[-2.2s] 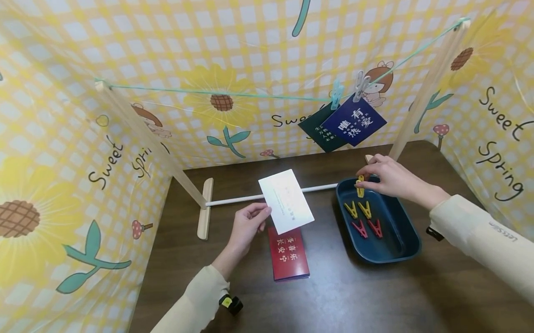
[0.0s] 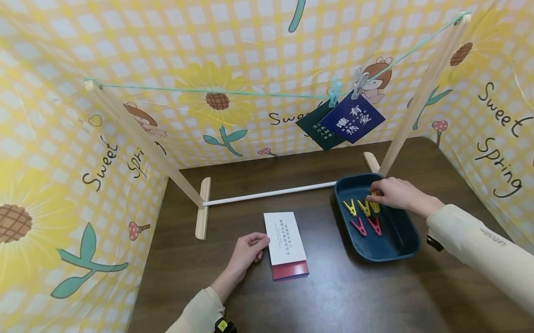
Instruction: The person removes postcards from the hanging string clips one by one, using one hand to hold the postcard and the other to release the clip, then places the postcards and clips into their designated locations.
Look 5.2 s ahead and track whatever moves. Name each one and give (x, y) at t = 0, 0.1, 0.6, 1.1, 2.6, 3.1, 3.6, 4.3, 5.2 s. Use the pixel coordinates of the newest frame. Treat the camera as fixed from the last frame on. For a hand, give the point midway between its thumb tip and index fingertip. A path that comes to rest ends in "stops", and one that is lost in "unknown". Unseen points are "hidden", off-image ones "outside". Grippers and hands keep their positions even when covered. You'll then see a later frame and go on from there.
white postcard: (285, 238) (285, 239) (284, 244) (285, 246) stops
left hand: (261, 237) (261, 238) (262, 246) (261, 250) (261, 246) (261, 246) (262, 246) (258, 247) (262, 223)

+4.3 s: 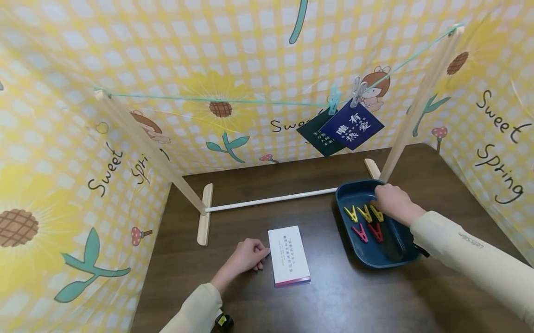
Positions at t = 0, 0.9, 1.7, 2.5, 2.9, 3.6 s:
left hand: (260, 252) (263, 228) (277, 196) (282, 168) (289, 153) (299, 144)
right hand: (362, 202) (349, 203) (341, 183) (336, 147) (333, 117) (326, 93)

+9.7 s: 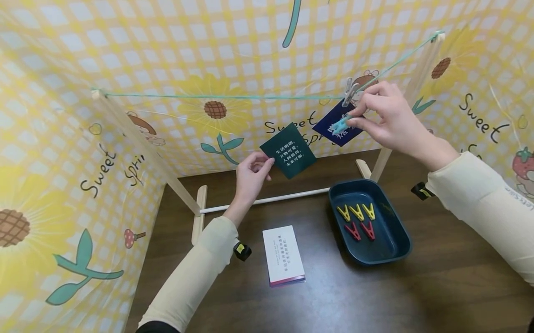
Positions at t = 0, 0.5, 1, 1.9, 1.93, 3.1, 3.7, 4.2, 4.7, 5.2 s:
dark green postcard: (288, 151) (288, 155) (288, 160) (283, 167) (283, 167) (282, 188) (281, 196) (280, 201) (279, 207) (280, 216)
teal clothespin: (340, 127) (346, 140) (350, 151) (355, 170) (355, 171) (357, 181) (361, 185) (364, 191) (366, 200) (369, 207)
left hand: (264, 159) (263, 164) (263, 168) (258, 176) (258, 176) (255, 185) (254, 192) (253, 197) (252, 203) (254, 209)
right hand: (342, 122) (346, 138) (349, 150) (352, 169) (351, 169) (351, 183) (354, 183) (355, 189) (356, 195) (356, 200)

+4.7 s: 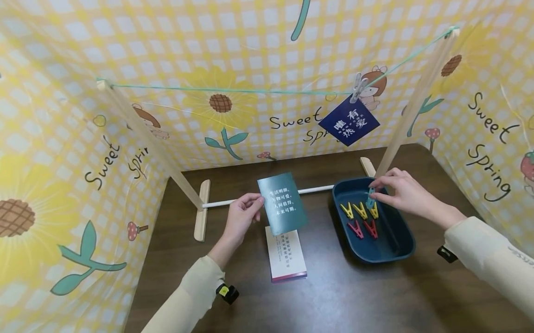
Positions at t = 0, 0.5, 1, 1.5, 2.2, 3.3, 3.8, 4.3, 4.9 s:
dark green postcard: (283, 203) (283, 212) (283, 220) (282, 229) (284, 238) (285, 246) stops
teal clothespin: (370, 199) (373, 206) (376, 208) (375, 219) (373, 231) (374, 241) (374, 244) (376, 245) (378, 245)
left hand: (256, 199) (257, 205) (257, 213) (258, 222) (259, 229) (260, 236) stops
right hand: (360, 193) (361, 198) (363, 201) (360, 211) (357, 222) (355, 232) stops

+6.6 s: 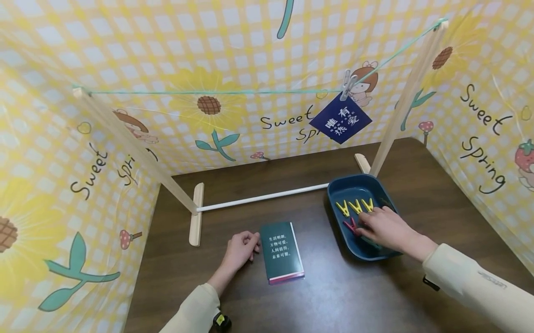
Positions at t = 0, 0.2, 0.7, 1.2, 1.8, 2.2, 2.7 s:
left hand: (251, 237) (251, 233) (257, 215) (267, 194) (285, 167) (292, 148) (303, 138)
right hand: (348, 230) (347, 227) (341, 215) (338, 194) (345, 169) (347, 129) (350, 77)

